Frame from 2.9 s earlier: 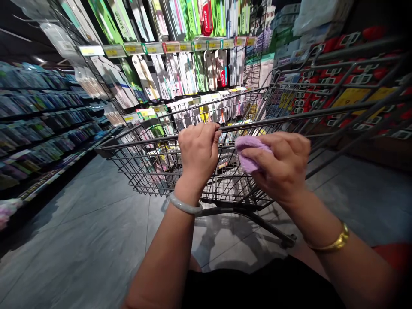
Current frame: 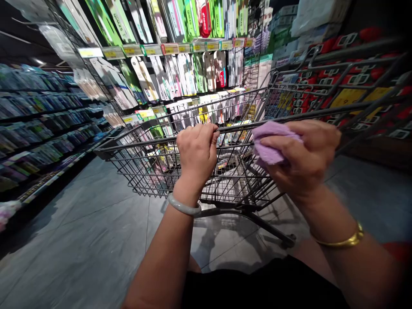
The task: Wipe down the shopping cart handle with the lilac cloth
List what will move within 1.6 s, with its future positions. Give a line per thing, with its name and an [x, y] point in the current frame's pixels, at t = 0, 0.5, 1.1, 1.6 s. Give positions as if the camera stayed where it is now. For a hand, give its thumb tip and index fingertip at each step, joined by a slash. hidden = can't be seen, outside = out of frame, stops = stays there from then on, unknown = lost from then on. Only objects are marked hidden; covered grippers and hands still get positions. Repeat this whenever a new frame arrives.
lilac cloth: [273, 142] [282, 140] [289, 138] [283, 140]
right hand: [262, 152]/[266, 140] [267, 149]/[271, 137] [269, 148]/[277, 134] [266, 151]/[272, 135]

